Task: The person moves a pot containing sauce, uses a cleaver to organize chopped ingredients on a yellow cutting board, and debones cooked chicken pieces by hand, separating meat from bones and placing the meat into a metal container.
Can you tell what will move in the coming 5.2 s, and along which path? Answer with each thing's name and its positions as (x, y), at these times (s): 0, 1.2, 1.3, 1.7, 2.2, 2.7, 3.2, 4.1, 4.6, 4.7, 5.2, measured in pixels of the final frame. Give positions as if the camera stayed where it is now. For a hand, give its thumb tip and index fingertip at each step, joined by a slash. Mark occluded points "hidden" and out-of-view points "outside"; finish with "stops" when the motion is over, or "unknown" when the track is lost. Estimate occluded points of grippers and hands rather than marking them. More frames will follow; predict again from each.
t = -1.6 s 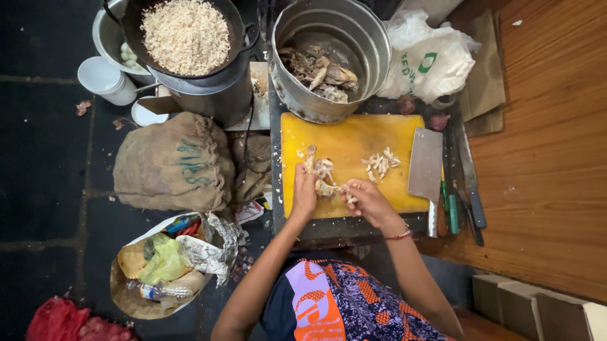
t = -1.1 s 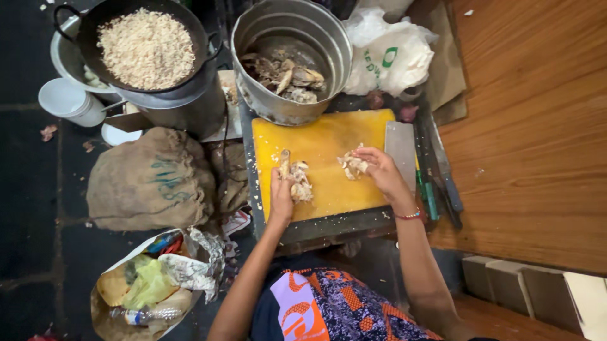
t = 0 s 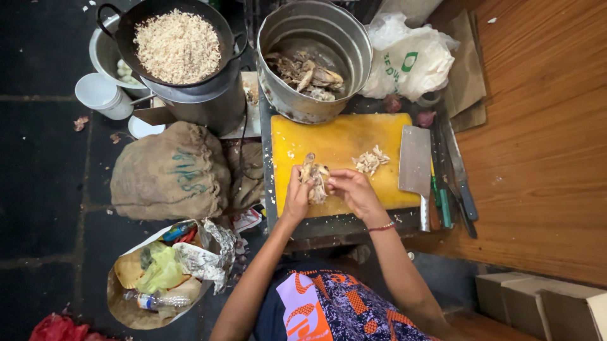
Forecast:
bony cooked chicken piece: (315, 180) (317, 185) (317, 183) (298, 175) (304, 176) (310, 176) (306, 171) (317, 184) (328, 187) stops
left hand: (310, 181)/(311, 172) (312, 187)/(317, 178) (310, 187)/(316, 176) (290, 172)/(311, 162) (299, 175)/(311, 162) (301, 174)/(302, 160) (303, 177)/(301, 164) (308, 178)/(318, 171) (324, 191)/(327, 181) stops
right hand: (334, 179)/(329, 173) (360, 169)/(357, 165) (366, 166)/(365, 160) (320, 187)/(318, 180) (312, 192)/(313, 181) (329, 193)/(329, 189) (311, 195)/(310, 190) (336, 174)/(337, 161) (329, 189)/(324, 179) (328, 189)/(324, 180) (332, 182)/(328, 177)

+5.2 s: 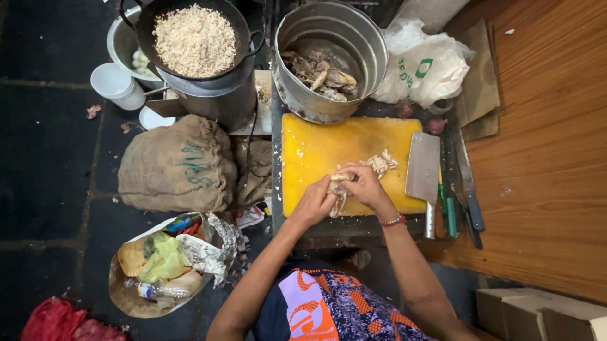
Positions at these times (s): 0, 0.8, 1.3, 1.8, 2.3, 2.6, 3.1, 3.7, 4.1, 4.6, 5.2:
bony cooked chicken piece: (338, 189) (338, 185) (335, 184) (357, 89) hidden hidden hidden hidden hidden hidden hidden
meaty cooked chicken piece: (340, 80) (340, 80) (340, 80) hidden hidden hidden (332, 32) (284, 159) (312, 183) (324, 180) (334, 181)
thin chicken bone with meat: hidden hidden hidden hidden hidden hidden hidden hidden hidden (346, 194) (366, 185)
small grey chicken scrap: hidden hidden hidden (326, 186) (326, 186) (326, 186) (326, 186) (343, 126) hidden hidden hidden
left hand: (334, 191)/(334, 182) (331, 190)/(331, 181) (328, 186)/(329, 180) (345, 97)/(344, 82) (346, 82)/(353, 65) (339, 83)/(340, 67) (320, 12)/(313, 15) (269, 145)/(275, 127) (304, 160)/(310, 158) (311, 162)/(316, 160) (322, 165)/(324, 165)
right hand: (340, 182)/(336, 176) (385, 160)/(386, 145) (410, 153)/(403, 156) (389, 181)/(389, 181) (388, 182)/(389, 182) (390, 180)/(392, 180) (348, 184)/(352, 177) (362, 124)/(364, 122) (342, 148)/(342, 133) (348, 200)/(349, 193) (377, 190)/(378, 191)

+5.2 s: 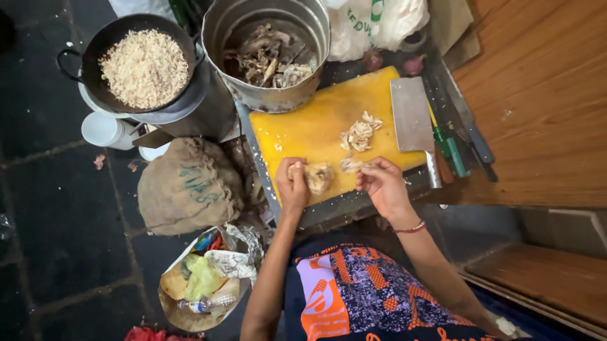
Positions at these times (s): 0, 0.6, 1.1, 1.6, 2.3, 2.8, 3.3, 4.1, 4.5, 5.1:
meaty cooked chicken piece: (318, 177) (298, 176) stops
thin chicken bone with meat: (354, 167) (350, 174) (343, 180) (348, 173) (351, 153) (342, 154) (331, 158) (296, 119) (284, 123) (324, 155)
left hand: (300, 165)/(304, 164) (338, 176)/(341, 165) (333, 185)/(331, 184) (341, 177)/(338, 173) (335, 156)/(335, 153) (341, 162)/(337, 158) (323, 166)/(318, 164) (285, 130)/(285, 133) (274, 132)/(272, 133) (320, 162)/(317, 155)
right hand: (367, 169)/(368, 170) (358, 176)/(352, 169) (343, 182)/(343, 182) (352, 170)/(347, 165) (368, 152)/(353, 144) (357, 160)/(347, 149) (345, 166)/(342, 168) (317, 107)/(334, 115) (281, 18)/(312, 38) (364, 129)/(359, 125)

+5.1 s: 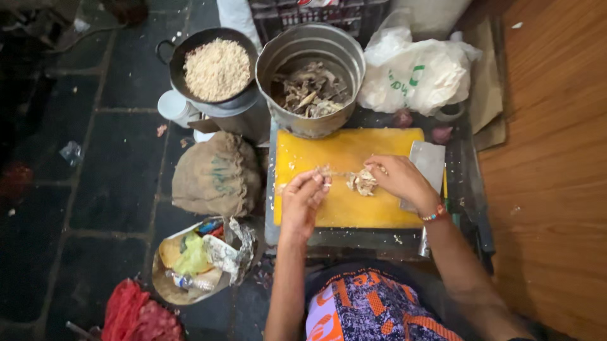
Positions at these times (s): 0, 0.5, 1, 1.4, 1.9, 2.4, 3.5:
meaty cooked chicken piece: (296, 184) (296, 184) (296, 184) (296, 184) (304, 194) (306, 202) (312, 196)
thin chicken bone with meat: (324, 174) (355, 186) (348, 164) hidden hidden hidden hidden
left hand: (318, 179)/(319, 172) (350, 180)/(338, 152) (347, 161)/(343, 143) (339, 89)/(336, 76) (292, 203)/(293, 198) (303, 225)/(305, 225) (312, 215)/(298, 201)
right hand: (370, 168)/(369, 163) (358, 180)/(350, 175) (369, 176)/(366, 172) (359, 197)/(354, 192) (322, 218)/(323, 195) (314, 202)/(311, 184) (327, 192)/(328, 190)

